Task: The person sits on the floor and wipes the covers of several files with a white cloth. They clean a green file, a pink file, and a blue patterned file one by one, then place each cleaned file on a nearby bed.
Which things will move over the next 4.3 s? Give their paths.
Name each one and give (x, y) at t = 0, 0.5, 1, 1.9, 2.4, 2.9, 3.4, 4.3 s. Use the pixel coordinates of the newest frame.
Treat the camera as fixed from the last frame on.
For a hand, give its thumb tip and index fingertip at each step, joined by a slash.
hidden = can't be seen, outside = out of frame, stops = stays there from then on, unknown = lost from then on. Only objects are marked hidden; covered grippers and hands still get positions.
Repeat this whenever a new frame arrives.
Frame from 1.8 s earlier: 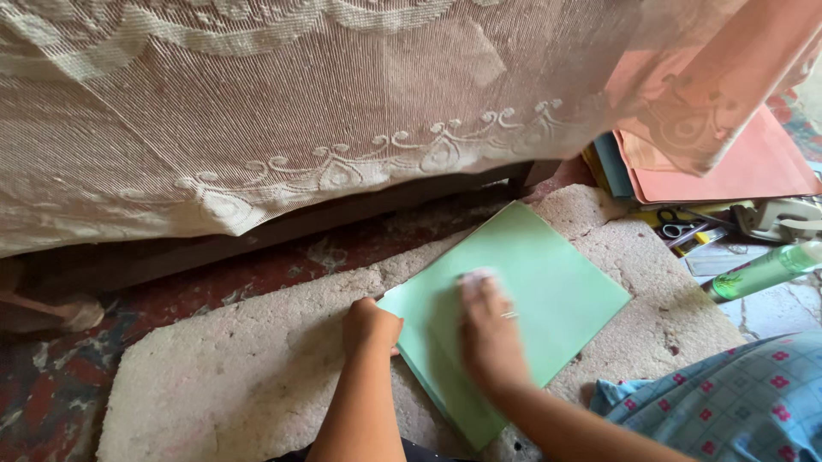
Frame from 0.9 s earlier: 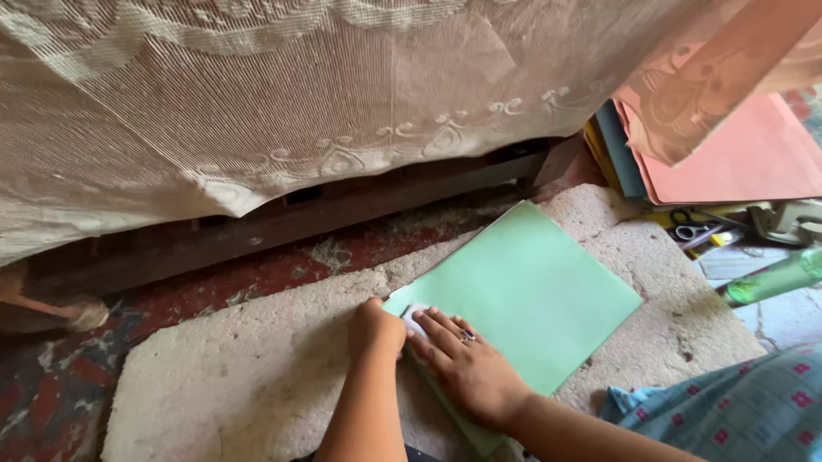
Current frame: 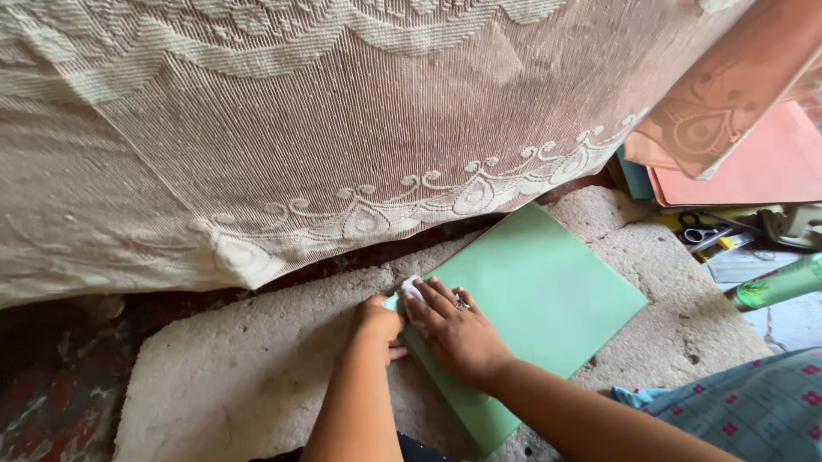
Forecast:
white cloth: (414, 290) (581, 344) (509, 354) (444, 361) (558, 270) (545, 247) (412, 308) (465, 340)
right hand: (429, 334)/(411, 296) (572, 375)/(531, 389) (539, 390)/(505, 366) (469, 393)/(456, 369) (531, 312)/(545, 275) (539, 288)/(535, 254) (428, 345)/(413, 306) (517, 396)/(474, 352)

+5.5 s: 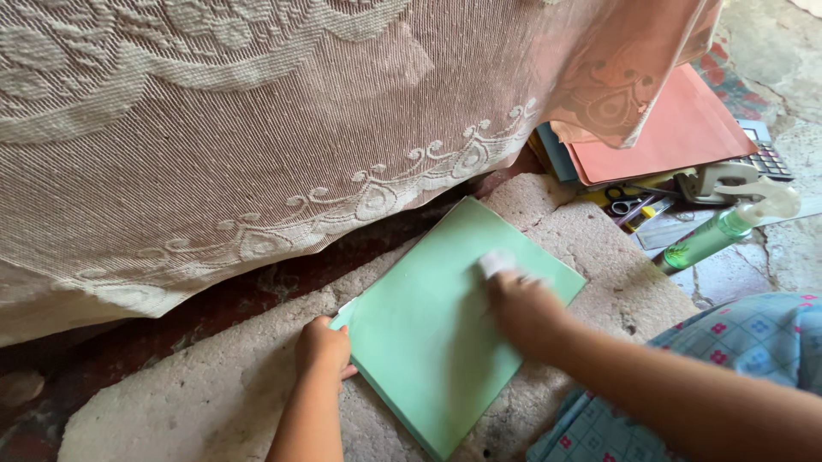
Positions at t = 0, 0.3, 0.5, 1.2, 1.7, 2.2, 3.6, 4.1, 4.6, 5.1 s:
light green file: (456, 321) (458, 322) (456, 328) (464, 327) (464, 324) (450, 230) (458, 293) (433, 302) (433, 302) (438, 363)
white cloth: (496, 266) (427, 320) (519, 243) (529, 232) (513, 341) (619, 255) (406, 280) (531, 240) (563, 241) (635, 298)
left hand: (343, 330)/(344, 328) (358, 325)/(344, 328) (363, 327)/(338, 319) (384, 317)/(363, 301) (381, 323)/(360, 300) (361, 284)/(360, 279) (418, 418)/(419, 392) (420, 412)/(422, 390) (412, 390)/(405, 363) outside
right hand: (513, 321)/(501, 296) (448, 368)/(426, 353) (504, 288)/(485, 256) (500, 276)/(494, 237) (484, 379)/(492, 365) (598, 219)/(626, 185) (403, 347)/(375, 322) (548, 271)/(541, 258) (591, 266)/(607, 256) (501, 393)/(487, 359)

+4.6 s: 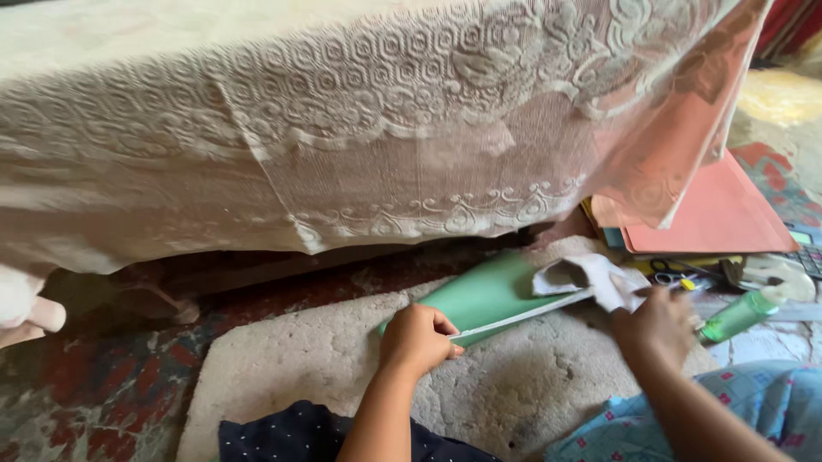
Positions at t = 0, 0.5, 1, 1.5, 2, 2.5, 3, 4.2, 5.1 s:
light green file: (485, 299) (482, 342) (570, 400) hidden outside outside (117, 24) outside outside
left hand: (458, 357)/(456, 338) (518, 436)/(515, 417) (413, 426)/(412, 373) outside/(231, 349) outside/(70, 75) outside/(5, 32) (62, 91)/(61, 77) (99, 85)/(60, 77) (78, 80)/(60, 77)
right hand: (616, 310)/(633, 306) (523, 383)/(517, 359) (651, 414)/(630, 342) outside/(652, 364) (352, 74)/(360, 40) (221, 23)/(235, 19) (200, 49)/(210, 35) (167, 52)/(192, 54) (162, 43)/(173, 17)

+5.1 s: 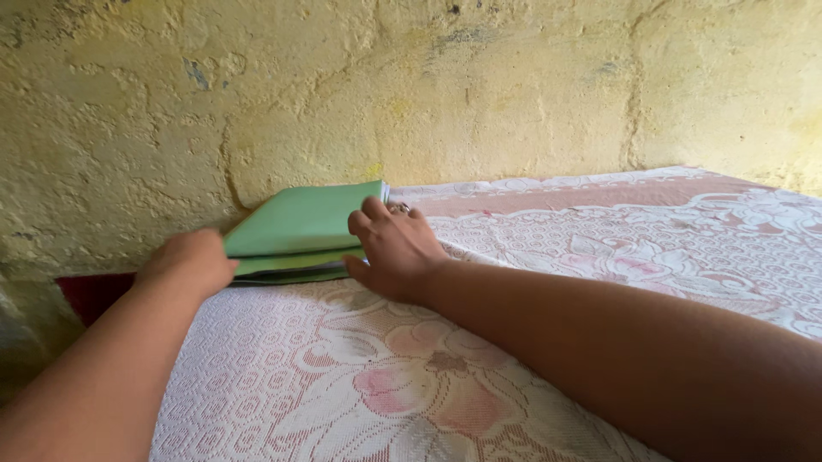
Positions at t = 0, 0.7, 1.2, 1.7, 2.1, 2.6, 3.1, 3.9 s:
light green file: (306, 221) (305, 224) (311, 217) (306, 204) (306, 204) (306, 204) hidden hidden
left hand: (236, 266)/(217, 258) (231, 274)/(221, 259) (250, 278)/(219, 256) (281, 347)/(258, 316) outside/(516, 433) outside outside outside
right hand: (349, 265)/(362, 232) (344, 272)/(363, 246) (349, 274)/(374, 214) (444, 344)/(433, 302) outside outside outside outside

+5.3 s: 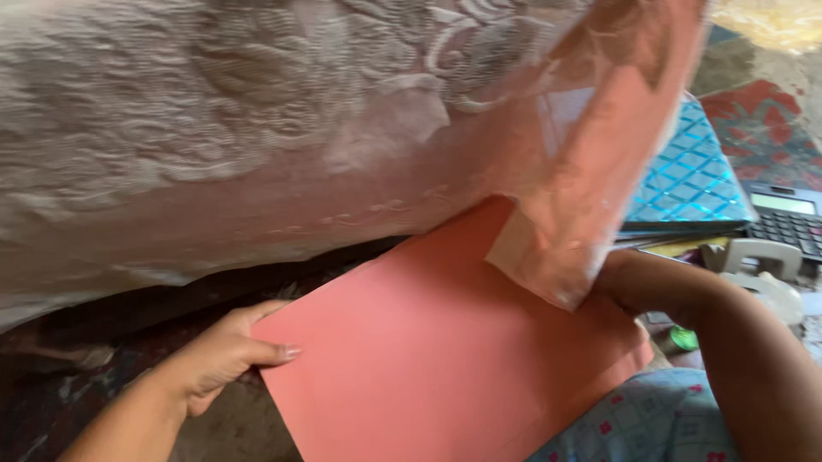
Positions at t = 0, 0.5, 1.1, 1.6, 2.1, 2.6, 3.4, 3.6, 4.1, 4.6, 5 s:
white cloth: (547, 290) (547, 290) (583, 302) (438, 366) (514, 284) (376, 403) (379, 409) (430, 324) (390, 370) (503, 296) (382, 369)
pink file: (450, 353) (407, 366) (394, 372) (390, 373) (416, 367) (439, 342) (413, 348) (406, 357) (385, 349) (366, 376) (389, 357)
left hand: (297, 345)/(306, 318) (320, 330)/(304, 309) (321, 362)/(327, 344) (348, 359)/(345, 335) (381, 368)/(386, 353) (379, 343)/(375, 320) (387, 323)/(359, 307) (381, 314)/(351, 310) (378, 295)/(335, 297) (384, 302)/(329, 293) (385, 301)/(333, 298)
right hand: (581, 279)/(570, 289) (557, 324)/(562, 318) (586, 265)/(582, 239) (464, 320)/(464, 299) (518, 298)/(501, 258) (447, 403)/(417, 374) (427, 429)/(390, 410) (458, 334)/(443, 315) (388, 379)/(382, 327) (507, 285)/(517, 245) (373, 388)/(370, 341)

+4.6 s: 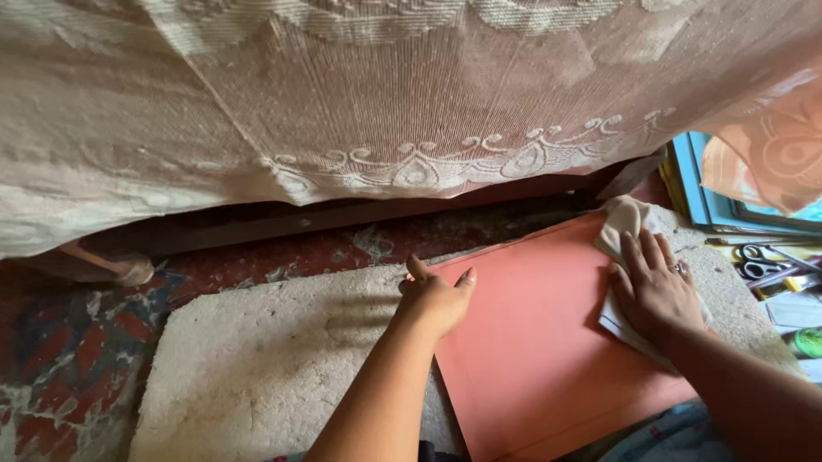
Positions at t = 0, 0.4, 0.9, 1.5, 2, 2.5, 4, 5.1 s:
white cloth: (636, 282) (495, 343) (634, 288) (555, 386) (586, 351) (636, 267) (696, 369) (481, 300)
pink file: (565, 340) (585, 323) (566, 343) (575, 335) (571, 329) (556, 331) (554, 295) (545, 317)
left hand: (476, 273)/(405, 257) (474, 272)/(406, 263) (474, 275)/(401, 257) (471, 278)/(395, 258) (451, 276)/(395, 270) (448, 308)/(447, 298) (443, 336)/(460, 333) (439, 351)/(436, 338)
right hand: (606, 275)/(620, 235) (450, 364)/(449, 314) (600, 279)/(612, 239) (576, 420)/(561, 346) (584, 377)/(573, 368) (616, 268)/(624, 250) (675, 341)/(631, 336) (533, 337)/(496, 305)

